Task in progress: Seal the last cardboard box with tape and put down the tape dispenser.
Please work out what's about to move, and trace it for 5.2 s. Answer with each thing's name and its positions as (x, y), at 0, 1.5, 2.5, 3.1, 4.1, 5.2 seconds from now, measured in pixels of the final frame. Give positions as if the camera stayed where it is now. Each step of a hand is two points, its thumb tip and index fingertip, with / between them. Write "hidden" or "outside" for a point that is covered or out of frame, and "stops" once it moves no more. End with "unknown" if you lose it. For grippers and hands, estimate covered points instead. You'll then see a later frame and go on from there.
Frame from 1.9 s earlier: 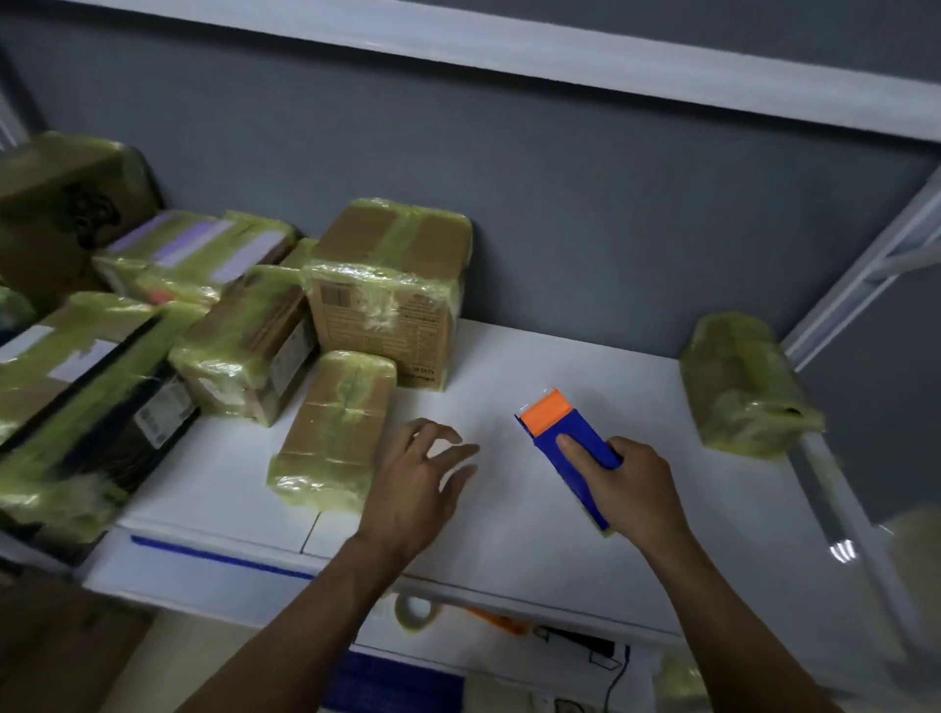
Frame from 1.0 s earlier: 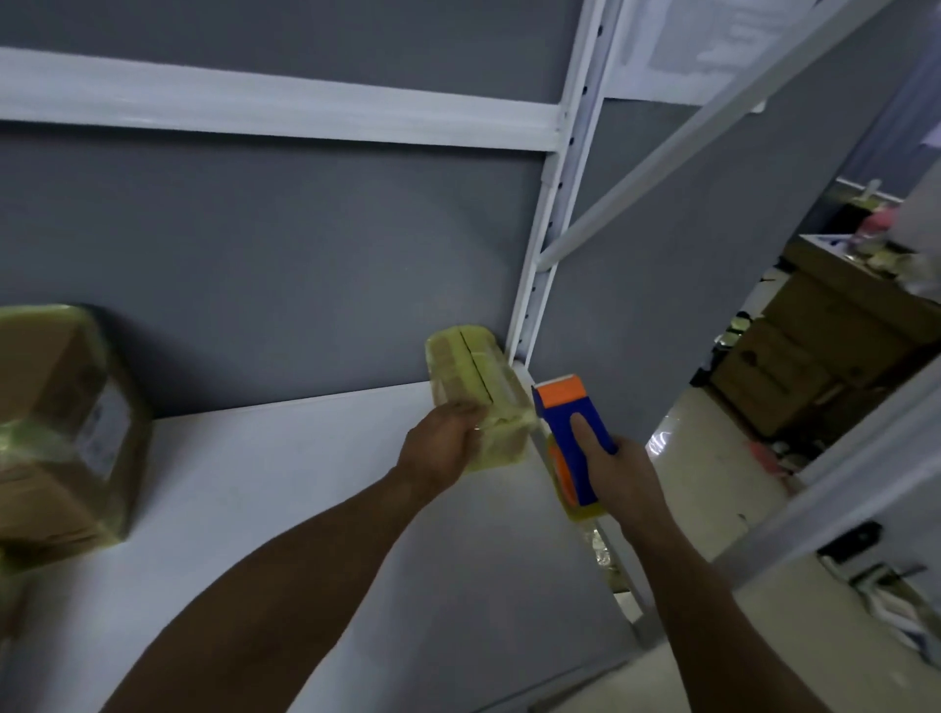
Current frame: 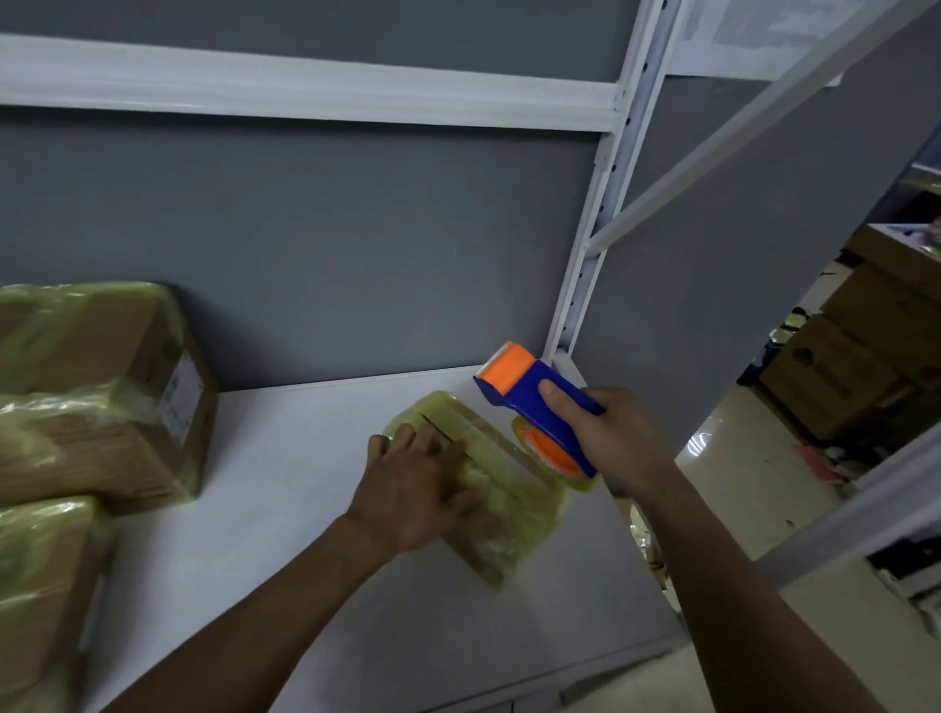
blue and orange tape dispenser: (541, 412) (455, 462) (476, 502) (469, 505) (440, 509) (463, 532)
small cardboard box wrapped in yellow tape: (478, 485) (469, 556) (469, 556) (469, 556) (409, 559) (424, 557)
left hand: (482, 487)/(467, 448) (366, 439)/(382, 448) (341, 509)/(336, 520) (363, 488)/(385, 501) (313, 489)/(326, 470) (386, 522)/(407, 489)
right hand: (544, 383)/(557, 434) (444, 434)/(473, 464) (432, 490)/(487, 464) (429, 472)/(461, 453) (436, 511)/(434, 459) (450, 527)/(444, 513)

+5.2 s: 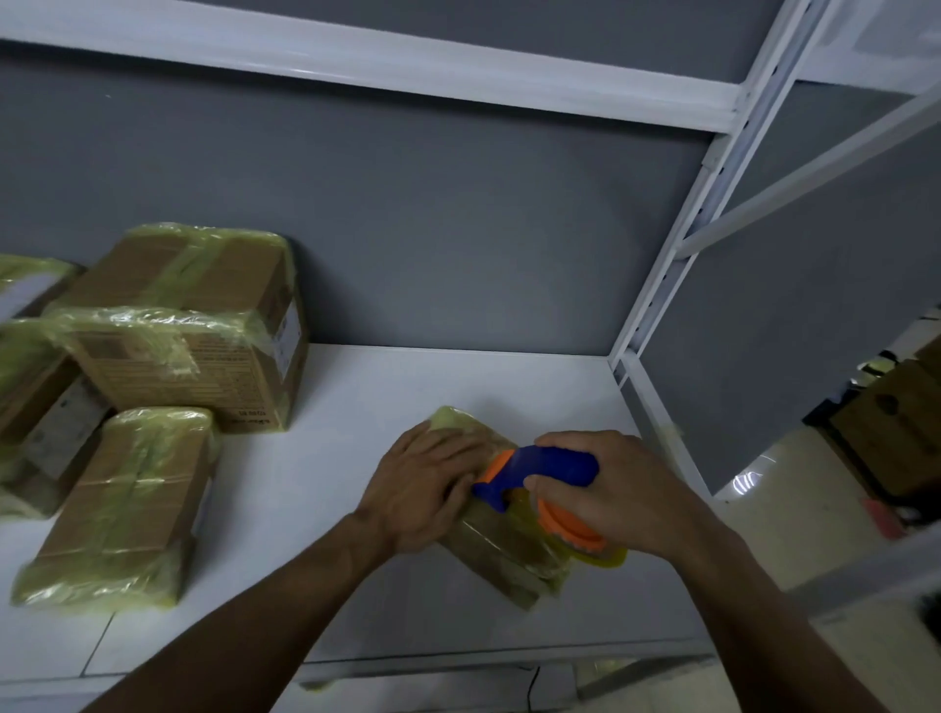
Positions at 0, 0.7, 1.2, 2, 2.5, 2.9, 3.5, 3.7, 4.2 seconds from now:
blue and orange tape dispenser: (547, 485) (578, 490) (592, 475) (599, 488) (633, 514) (631, 540) (585, 517) (582, 514) (581, 491)
small cardboard box wrapped in yellow tape: (493, 510) (486, 476) (468, 452) (468, 432) (476, 430) (481, 427) (480, 422) (479, 421) (455, 410)
left hand: (467, 470)/(485, 446) (461, 442)/(475, 418) (455, 430)/(478, 419) (505, 459)/(521, 436) (492, 441)/(516, 429) (550, 461)/(520, 424) (547, 467)/(522, 417) (545, 464)/(522, 415) (508, 465)/(486, 408)
right hand: (536, 477)/(530, 466) (561, 481)/(560, 465) (584, 469)/(583, 440) (592, 493)/(583, 435) (626, 511)/(621, 461) (618, 547)/(622, 489) (569, 519)/(570, 490) (564, 518)/(565, 494) (568, 493)/(583, 477)

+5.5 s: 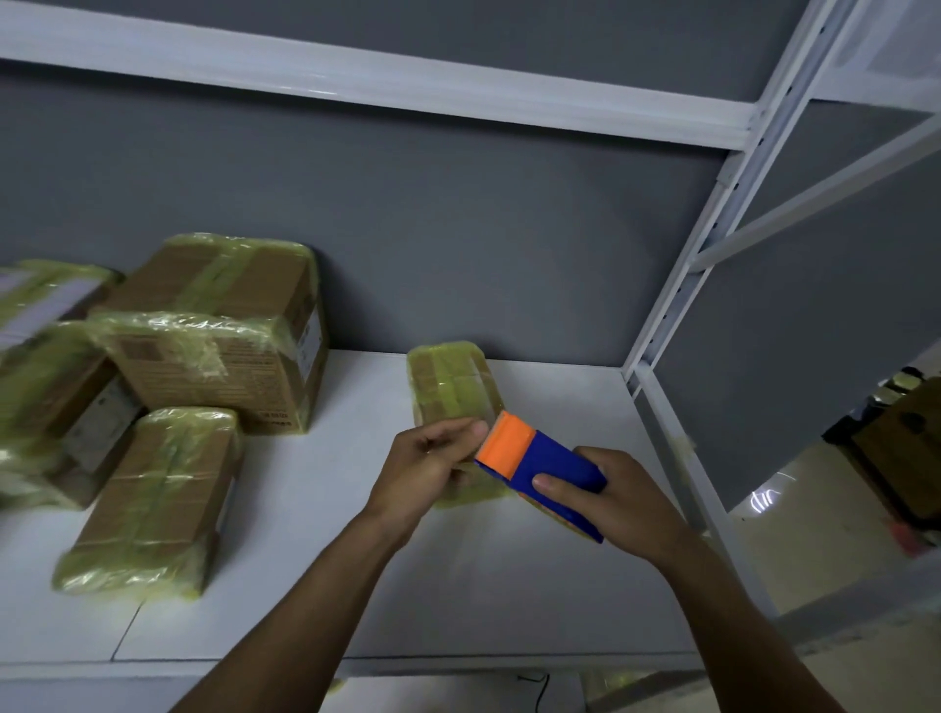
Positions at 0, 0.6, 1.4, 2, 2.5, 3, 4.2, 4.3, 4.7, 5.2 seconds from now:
blue and orange tape dispenser: (538, 469) (525, 478) (529, 483) (510, 468) (512, 466) (512, 465) (524, 465) (533, 465) (524, 468) (512, 470)
small cardboard box wrapped in yellow tape: (456, 413) (456, 413) (456, 413) (456, 413) (456, 413) (456, 413) (442, 418) (437, 419) (439, 419) (432, 415)
left hand: (478, 417)/(493, 428) (453, 456)/(462, 444) (369, 466)/(370, 463) (400, 463)/(391, 462) (418, 461)/(418, 443) (448, 464)/(449, 431) (426, 473)/(429, 462) (415, 468)/(424, 455) (442, 498)/(449, 454) (409, 481)/(433, 451)
right hand: (538, 482)/(554, 487) (529, 490)/(539, 486) (527, 498)/(567, 493) (495, 474)/(543, 458) (495, 473)/(542, 450) (497, 472)/(542, 451) (511, 470)/(556, 460) (517, 471)/(559, 452) (510, 475)/(548, 445) (499, 478)/(540, 468)

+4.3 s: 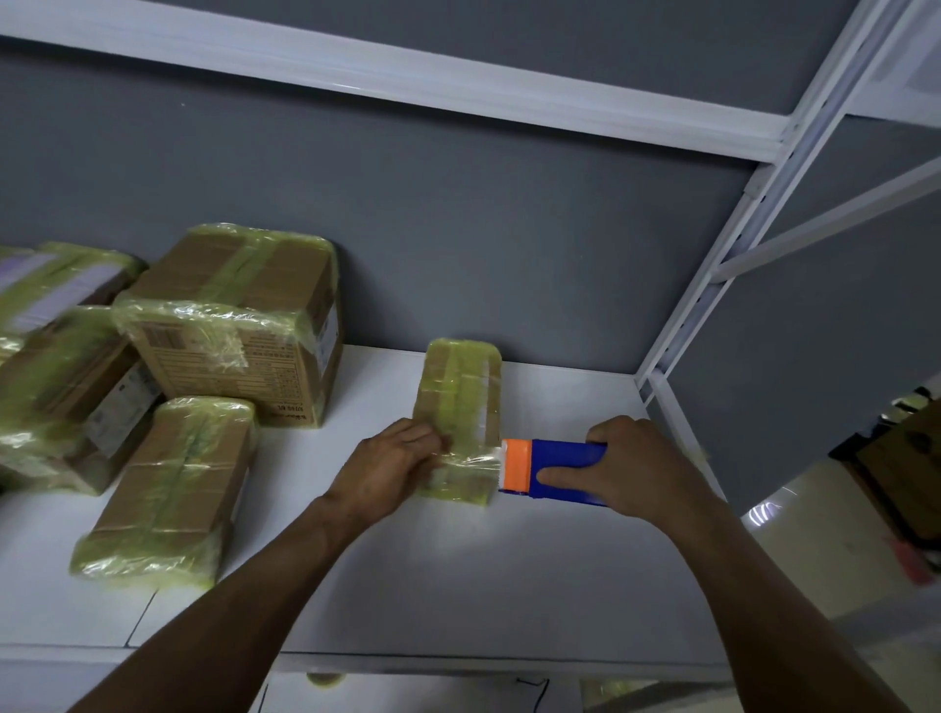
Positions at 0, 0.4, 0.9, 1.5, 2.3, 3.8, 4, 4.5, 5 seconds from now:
blue and orange tape dispenser: (554, 470) (544, 473) (533, 474) (559, 484) (499, 475) (556, 443) (559, 446) (554, 458) (537, 473)
small cardboard box wrapped in yellow tape: (457, 419) (459, 419) (452, 415) (444, 410) (446, 405) (440, 405) (445, 427) (434, 421) (447, 415)
left hand: (434, 467)/(444, 454) (459, 498)/(468, 455) (427, 480)/(452, 450) (421, 457)/(437, 443) (466, 467)/(443, 445) (425, 462)/(440, 424) (378, 445)/(410, 416) (476, 489)/(471, 453) (449, 476)/(451, 437)
right hand: (539, 475)/(581, 459) (531, 479)/(568, 451) (520, 481)/(560, 473) (544, 489)/(584, 482) (488, 475)/(536, 473) (549, 440)/(585, 475) (555, 435)/(588, 479) (549, 447)/(576, 481) (530, 470)/(557, 490)

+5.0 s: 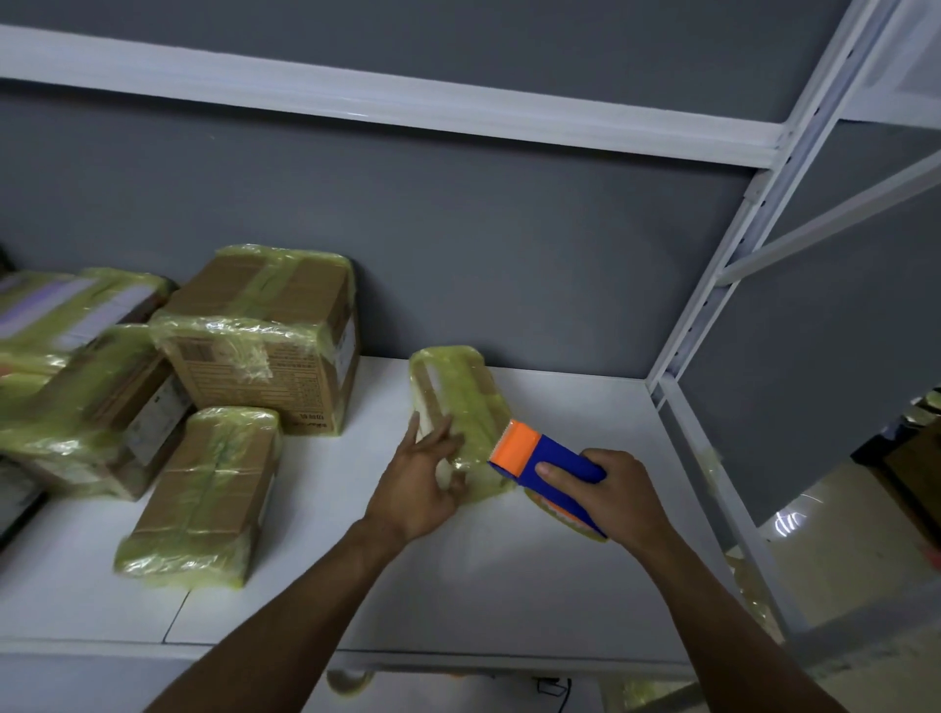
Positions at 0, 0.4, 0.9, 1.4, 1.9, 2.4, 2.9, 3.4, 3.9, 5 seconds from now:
blue and orange tape dispenser: (547, 472) (530, 477) (519, 474) (505, 456) (503, 455) (501, 456) (537, 458) (533, 457) (543, 462) (488, 447)
small cardboard box wrapped in yellow tape: (459, 419) (455, 415) (455, 415) (455, 415) (455, 415) (455, 415) (437, 413) (440, 409) (428, 404) (418, 396)
left hand: (462, 478)/(464, 441) (465, 451)/(480, 462) (404, 447)/(418, 447) (392, 460)/(392, 461) (421, 451)/(400, 448) (436, 459)/(421, 418) (400, 452)/(409, 430) (452, 471)/(455, 436) (404, 466)/(444, 433) (442, 461)/(435, 438)
right hand: (540, 468)/(567, 488) (525, 485)/(547, 488) (513, 475)/(542, 475) (492, 463)/(536, 449) (490, 463)/(531, 429) (489, 465)/(529, 433) (524, 468)/(562, 444) (521, 465)/(561, 446) (530, 470)/(569, 451) (480, 443)/(519, 455)

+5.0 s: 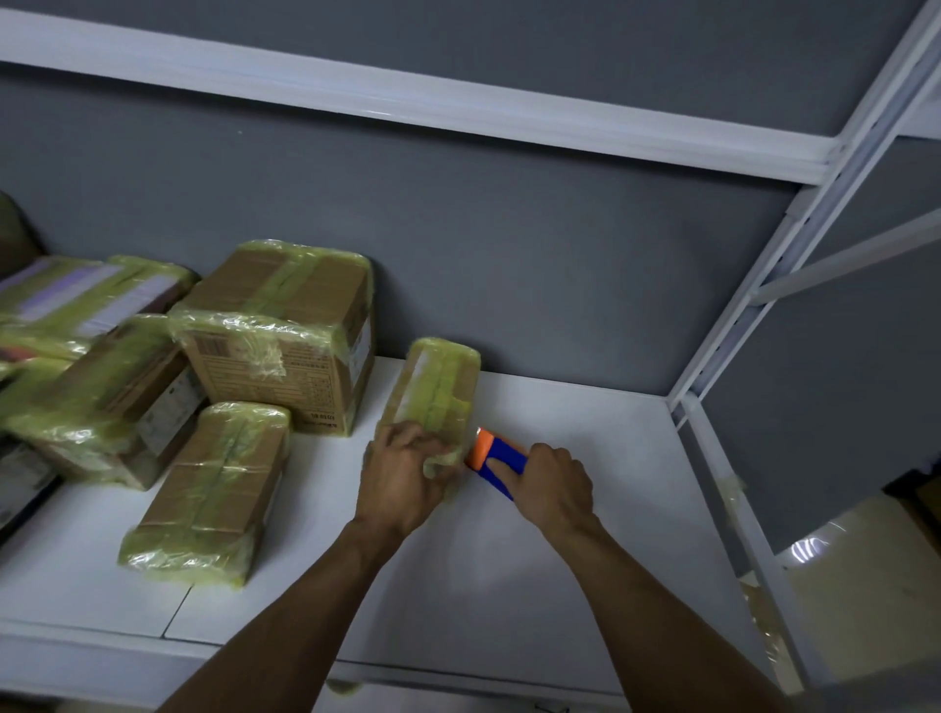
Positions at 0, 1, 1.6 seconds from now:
blue and orange tape dispenser: (501, 463) (533, 475) (532, 502)
small cardboard box wrapped in yellow tape: (432, 407) (390, 393) (390, 393)
left hand: (454, 475)/(448, 451) (511, 472)/(517, 482) (559, 495)/(534, 486)
right hand: (493, 459)/(533, 473) (544, 458)/(523, 472) (541, 524)/(538, 526)

